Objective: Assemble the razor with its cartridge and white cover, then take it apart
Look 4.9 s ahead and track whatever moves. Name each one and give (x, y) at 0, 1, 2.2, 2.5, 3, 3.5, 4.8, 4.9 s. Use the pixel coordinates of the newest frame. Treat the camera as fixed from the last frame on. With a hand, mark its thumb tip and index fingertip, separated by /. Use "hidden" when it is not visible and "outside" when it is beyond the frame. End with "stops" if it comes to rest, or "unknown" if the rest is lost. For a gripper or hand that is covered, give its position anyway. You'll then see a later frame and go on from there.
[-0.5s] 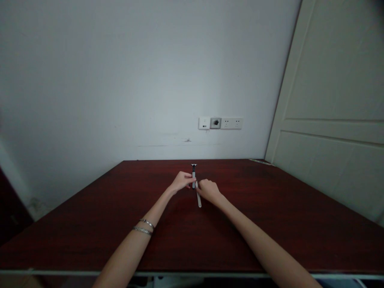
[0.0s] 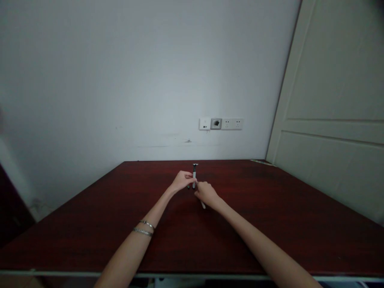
white toothbrush: (200, 198) (209, 175) (210, 180) (216, 175) (213, 176) (210, 178) (213, 175) (216, 170)
right hand: (199, 190)/(198, 188) (215, 179)/(206, 171) (215, 180)/(208, 173) (218, 178)/(211, 171) (216, 178)/(208, 171) (215, 180)/(206, 173) (216, 176)/(209, 169) (216, 176)/(209, 168)

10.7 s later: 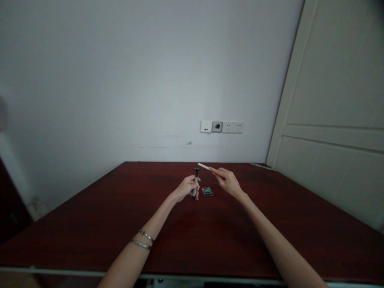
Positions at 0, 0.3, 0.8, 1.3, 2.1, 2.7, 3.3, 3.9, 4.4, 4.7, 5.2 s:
white toothbrush: (214, 172) (213, 173) (212, 172) (212, 173) (212, 172) (211, 173) (216, 182) (207, 189) (207, 184) (206, 194) (210, 184)
right hand: (214, 175)/(208, 168) (214, 176)/(207, 169) (213, 176)/(207, 169) (214, 175)/(208, 169) (213, 175)/(207, 169) (212, 175)/(207, 169) (211, 177)/(212, 180) (206, 182)/(205, 187) (204, 180)/(205, 186) (204, 184)/(204, 191) (206, 183)/(206, 190)

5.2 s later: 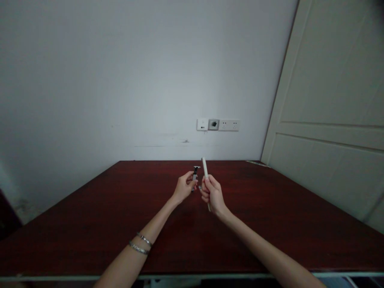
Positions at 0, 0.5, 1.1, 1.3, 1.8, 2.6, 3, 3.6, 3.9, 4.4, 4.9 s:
white toothbrush: (207, 183) (202, 196) (205, 184) (201, 192) (203, 186) (207, 170) (209, 170) (214, 173) (209, 169) (208, 173) (208, 178)
right hand: (203, 182)/(203, 189) (199, 186)/(200, 193) (202, 182)/(202, 187) (199, 183)/(199, 189) (199, 185)/(199, 191) (205, 168)/(206, 177) (206, 168)/(210, 176) (211, 170)/(212, 176) (209, 168)/(203, 165) (206, 173)/(200, 170) (205, 176)/(199, 175)

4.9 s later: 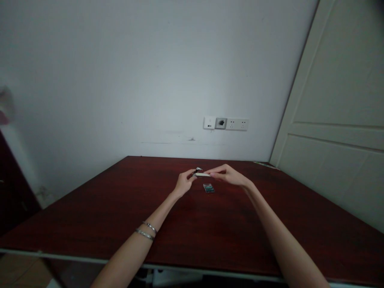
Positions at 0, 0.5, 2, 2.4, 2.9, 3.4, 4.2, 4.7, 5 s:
white toothbrush: (213, 175) (214, 175) (209, 167) (212, 167) (214, 167) (212, 171) (211, 179) (209, 187) (208, 184)
right hand: (211, 173)/(204, 171) (213, 172)/(206, 171) (207, 169)/(202, 161) unknown

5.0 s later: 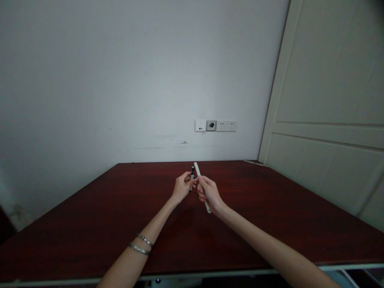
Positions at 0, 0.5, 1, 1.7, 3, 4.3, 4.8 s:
white toothbrush: (202, 186) (201, 200) (212, 179) (206, 186) (218, 176) (204, 203) (204, 203)
right hand: (199, 178)/(197, 185) (197, 185)/(194, 192) (211, 177)/(204, 172) (207, 180)/(201, 176) (216, 174)/(212, 171) (202, 203)/(198, 205) (206, 187)/(203, 187)

